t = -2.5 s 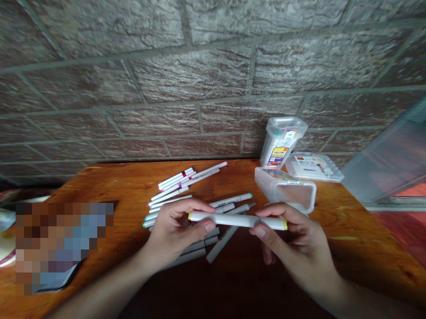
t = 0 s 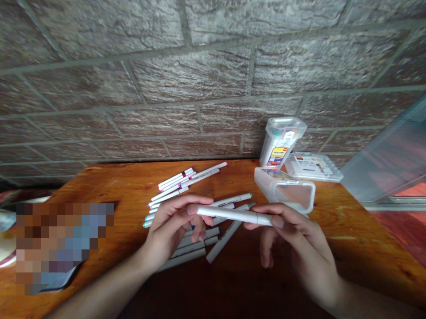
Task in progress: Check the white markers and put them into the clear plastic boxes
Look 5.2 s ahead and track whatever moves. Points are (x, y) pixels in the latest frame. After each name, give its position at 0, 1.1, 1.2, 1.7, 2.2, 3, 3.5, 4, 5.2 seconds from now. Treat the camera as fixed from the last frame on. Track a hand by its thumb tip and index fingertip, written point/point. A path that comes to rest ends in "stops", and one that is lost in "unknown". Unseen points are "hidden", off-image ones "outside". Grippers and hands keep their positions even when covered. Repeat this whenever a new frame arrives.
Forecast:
left hand: (198, 207)/(212, 201) (193, 202)/(211, 199) (193, 202)/(211, 199) (194, 201)/(210, 203) (203, 208)/(212, 206) (213, 218)/(217, 212) (205, 210)/(217, 207) (206, 215)/(216, 207) (214, 224)/(214, 210)
right hand: (270, 215)/(255, 212) (281, 206)/(262, 206) (282, 206)/(263, 206) (280, 204)/(261, 207) (261, 215)/(254, 209) (257, 219)/(254, 217) (265, 211)/(254, 211) (265, 212)/(254, 212) (247, 225)/(250, 216)

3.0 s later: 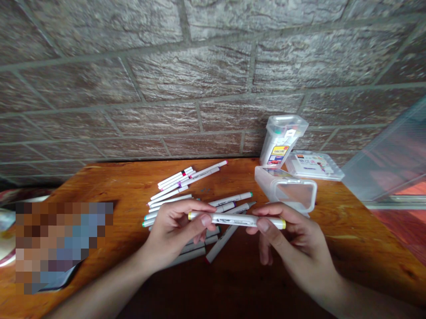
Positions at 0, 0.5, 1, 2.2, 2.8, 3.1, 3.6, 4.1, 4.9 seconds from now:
white marker with yellow ends: (237, 220) (237, 215) (237, 215) (232, 217) (222, 228) (221, 227) (220, 222) (220, 226) (220, 233)
left hand: (212, 217)/(217, 211) (205, 209)/(217, 206) (206, 214)/(216, 206) (214, 223)/(214, 210) (215, 226)/(218, 215) (218, 227)/(223, 218) (214, 225)/(225, 211) (220, 234)/(226, 222) (219, 242)/(234, 224)
right hand: (257, 218)/(255, 216) (266, 210)/(254, 211) (266, 211)/(255, 212) (248, 224)/(250, 216) (233, 249)/(232, 253) (231, 252)/(231, 252) (232, 252)/(234, 257) (231, 256)/(234, 260) (233, 252)/(225, 244)

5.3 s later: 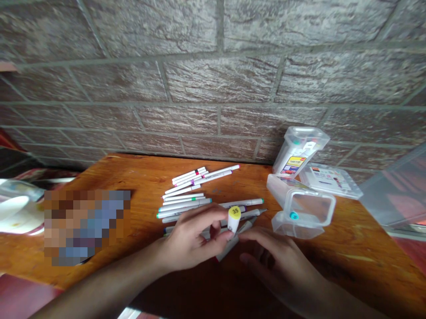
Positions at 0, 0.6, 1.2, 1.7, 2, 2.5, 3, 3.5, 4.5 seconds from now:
white marker with yellow ends: (232, 224) (233, 227) (234, 241) (225, 238) (225, 236) (242, 230) (251, 232) (258, 246) (239, 237)
left hand: (227, 234)/(233, 227) (228, 237)/(234, 229) (232, 242)/(243, 229) (230, 243)/(236, 235) (229, 243)/(234, 233) (230, 233)/(225, 219) (233, 235)/(241, 226) (236, 251)/(249, 243) (231, 235)/(242, 226)
right hand: (243, 255)/(235, 247) (242, 254)/(235, 246) (242, 256)/(235, 247) (244, 250)/(239, 226) (246, 247)/(241, 246) (274, 246)/(274, 245) (270, 250)/(274, 235) (265, 255)/(263, 243) (254, 256)/(249, 238)

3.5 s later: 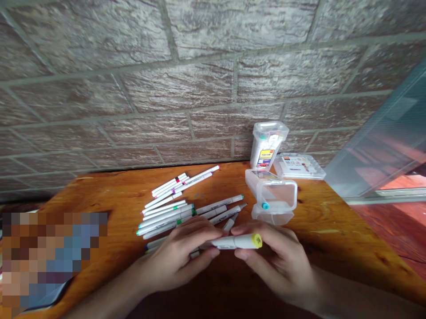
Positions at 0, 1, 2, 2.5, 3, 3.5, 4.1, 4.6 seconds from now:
white marker with yellow ends: (233, 242) (215, 237) (218, 223) (207, 234) (207, 235) (207, 231) (206, 219) (230, 235)
left hand: (216, 251)/(226, 241) (207, 237)/(215, 226) (206, 229)/(209, 214) (210, 246)/(203, 233) (212, 248)/(206, 234) (208, 241)/(206, 225) (197, 220)/(186, 189) (217, 238)/(218, 229)
right hand: (238, 249)/(232, 239) (232, 252)/(224, 235) (248, 226)/(244, 216) (225, 238)/(221, 240) (223, 239)/(220, 243) (225, 242)/(224, 248) (236, 239)/(235, 239) (246, 249)/(248, 238)

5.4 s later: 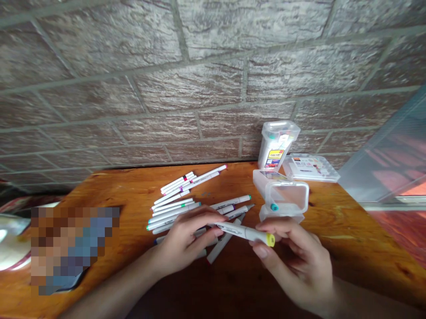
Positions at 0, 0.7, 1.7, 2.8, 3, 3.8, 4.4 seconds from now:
white marker with yellow ends: (241, 231) (236, 223) (214, 232) (235, 223) (228, 218) (213, 224) (227, 220)
left hand: (219, 232)/(229, 223) (214, 223)/(222, 213) (204, 236)/(209, 226) (209, 206)/(210, 204) (203, 202)/(204, 201) (199, 215)/(197, 212) (206, 201)/(205, 202)
right hand: (256, 243)/(259, 236) (258, 233)/(256, 224) (234, 238)/(232, 241) (251, 241)/(253, 231) (251, 239)/(251, 229) (235, 238)/(232, 237) (248, 240)/(247, 233)

